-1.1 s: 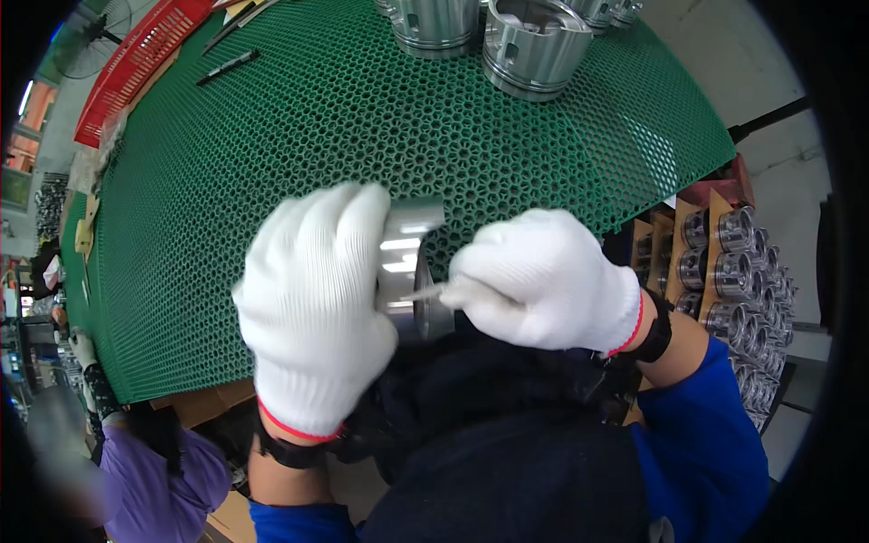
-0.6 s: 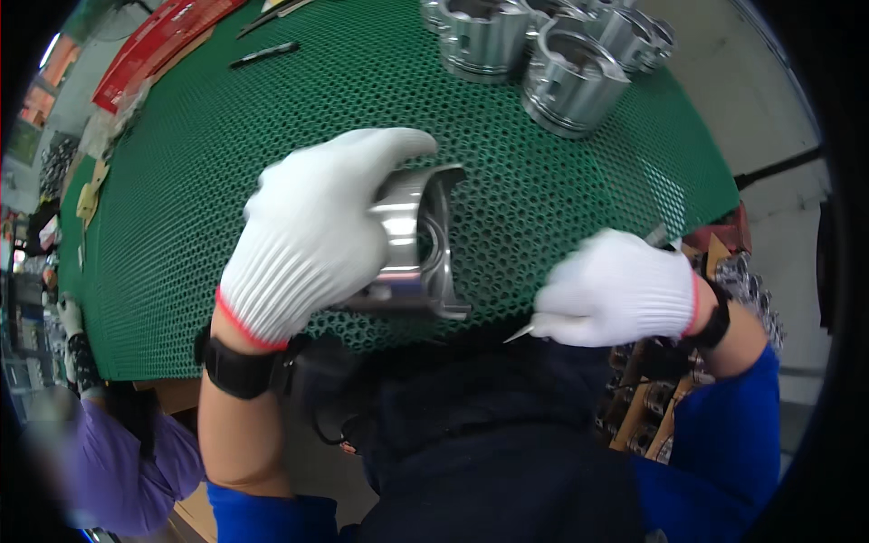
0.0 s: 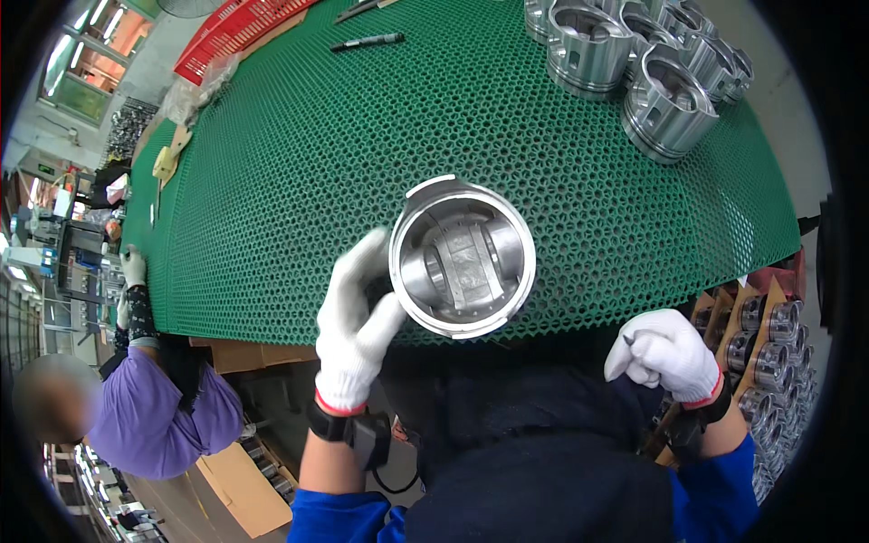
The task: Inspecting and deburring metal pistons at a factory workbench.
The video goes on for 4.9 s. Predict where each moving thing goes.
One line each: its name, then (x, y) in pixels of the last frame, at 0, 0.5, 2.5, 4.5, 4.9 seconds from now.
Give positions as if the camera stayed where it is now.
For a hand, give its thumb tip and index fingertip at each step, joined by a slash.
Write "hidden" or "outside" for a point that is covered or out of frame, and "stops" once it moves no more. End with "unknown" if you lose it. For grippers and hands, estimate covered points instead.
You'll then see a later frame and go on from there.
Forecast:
machined silver metal piston: (462, 258) (570, 293) (209, 191) hidden hidden
machined silver metal piston: (668, 109) (668, 109) (668, 109) (421, 224) (470, 257)
slim metal deburring tool: (603, 314) (595, 290) hidden hidden (640, 223)
left hand: (409, 285)/(378, 233) (525, 277)/(578, 227) (247, 200)/(230, 193) (500, 279)/(475, 227) (419, 257)/(421, 231)
right hand: (631, 343)/(610, 368) (607, 303)/(601, 305) (647, 245)/(656, 247) unknown

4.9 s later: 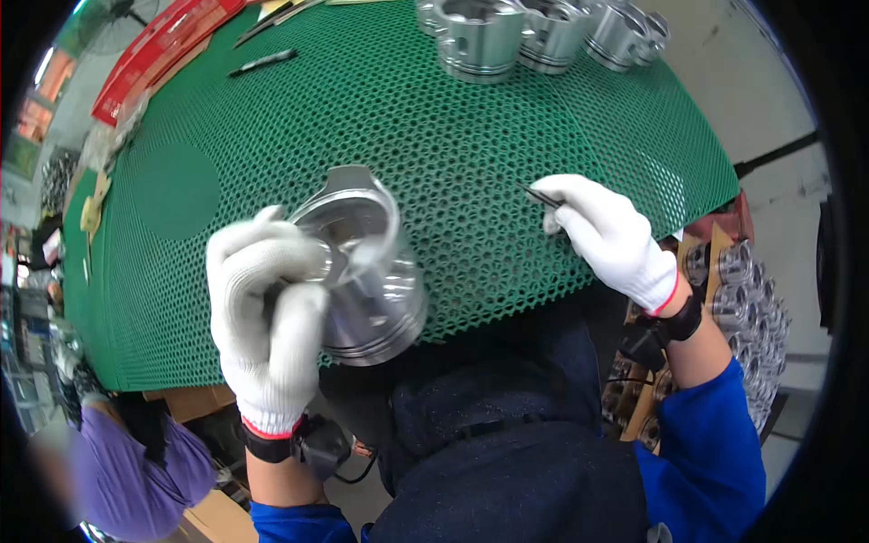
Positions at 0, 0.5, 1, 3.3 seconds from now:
machined silver metal piston: (358, 269) (359, 266) (369, 305) (466, 265)
slim metal deburring tool: (549, 200) (408, 236) (489, 348) (495, 303)
left hand: (311, 278)/(305, 253) (328, 269)/(315, 266) (432, 377)/(400, 355) (456, 242)/(470, 193)
right hand: (551, 209)/(526, 185) (472, 250)/(444, 230) (486, 335)/(459, 355) (508, 306)/(535, 305)

